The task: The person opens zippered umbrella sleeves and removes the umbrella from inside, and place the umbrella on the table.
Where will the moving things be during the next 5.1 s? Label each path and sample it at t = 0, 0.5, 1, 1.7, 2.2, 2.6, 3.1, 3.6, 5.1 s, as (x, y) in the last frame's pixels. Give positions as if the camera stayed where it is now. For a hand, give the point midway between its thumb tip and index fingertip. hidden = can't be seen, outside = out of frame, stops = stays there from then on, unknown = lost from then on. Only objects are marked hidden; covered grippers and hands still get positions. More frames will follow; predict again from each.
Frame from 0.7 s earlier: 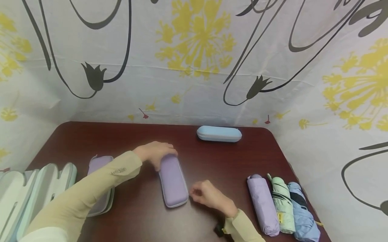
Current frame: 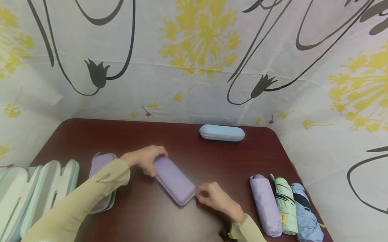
left hand: (164, 166) (165, 168) (166, 173) (166, 177) (166, 179) (166, 179) (165, 179) (162, 177) (184, 164)
right hand: (201, 197) (200, 201) (207, 193) (207, 194) (196, 195) (183, 196) (189, 181) (203, 175) (197, 189)

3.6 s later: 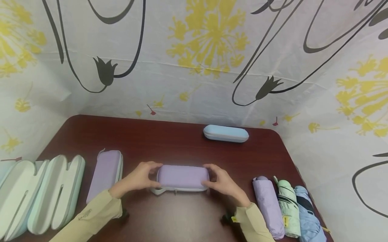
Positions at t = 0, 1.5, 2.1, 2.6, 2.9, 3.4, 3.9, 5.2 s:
purple zippered umbrella case: (183, 178) (179, 181) (179, 181) (176, 181) (175, 180) stops
left hand: (165, 176) (187, 163) (189, 171) (179, 174) (173, 173) (168, 175) stops
right hand: (206, 175) (200, 188) (201, 182) (198, 181) (192, 177) (184, 175) stops

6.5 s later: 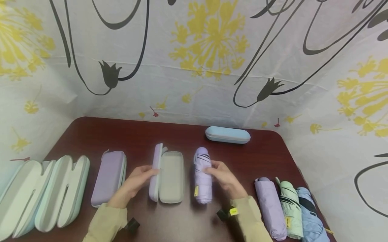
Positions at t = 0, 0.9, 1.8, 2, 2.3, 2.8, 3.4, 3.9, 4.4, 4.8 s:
purple zippered umbrella case: (167, 175) (144, 173) (136, 174) (134, 175) stops
purple folded umbrella with dark stripes: (203, 175) (240, 190) (250, 195) (251, 195) stops
left hand: (161, 170) (143, 167) (137, 173) (136, 174) (136, 173) (137, 171) (142, 161) (175, 146) (196, 138) (200, 135)
right hand: (206, 169) (242, 183) (251, 188) (253, 189) (257, 190) (255, 187) (256, 180) (256, 166) (255, 145) (254, 137)

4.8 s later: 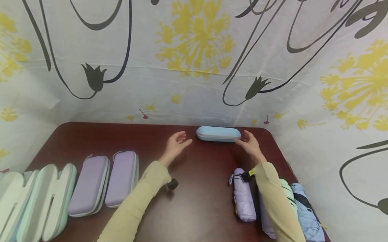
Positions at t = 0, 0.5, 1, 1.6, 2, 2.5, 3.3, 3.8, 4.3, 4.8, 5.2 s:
light blue zippered umbrella case: (219, 134) (218, 134) (219, 135) (206, 137) (197, 138) (193, 139) (188, 158) (186, 170) (184, 177) (183, 180) (185, 183)
left hand: (191, 136) (195, 135) (195, 135) (186, 135) (180, 136) (177, 138) (167, 157) (164, 169) (164, 177) (166, 180) (169, 183)
right hand: (244, 135) (239, 132) (237, 135) (224, 137) (216, 137) (213, 138) (209, 156) (209, 168) (208, 175) (210, 170) (206, 168)

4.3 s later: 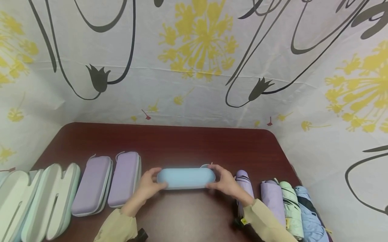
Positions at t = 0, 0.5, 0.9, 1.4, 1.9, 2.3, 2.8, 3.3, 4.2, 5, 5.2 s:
left hand: (166, 177) (168, 181) (171, 184) (171, 185) (171, 185) (171, 185) (171, 185) (171, 186) (170, 190) (177, 197) (180, 198)
right hand: (210, 176) (213, 172) (209, 170) (208, 172) (207, 170) (209, 171) (218, 174) (220, 181) (211, 180) (204, 184) (203, 187)

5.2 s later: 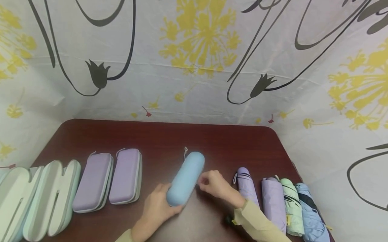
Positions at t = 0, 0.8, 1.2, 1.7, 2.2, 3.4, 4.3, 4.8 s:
light blue zippered umbrella case: (186, 179) (189, 179) (190, 178) (190, 180) (191, 181) (194, 186) (192, 175) (193, 175)
left hand: (181, 195) (188, 196) (193, 197) (183, 168) (193, 160) (188, 167) (179, 166) (178, 167)
right hand: (204, 184) (205, 189) (208, 190) (207, 188) (209, 189) (215, 190) (223, 190) (223, 189)

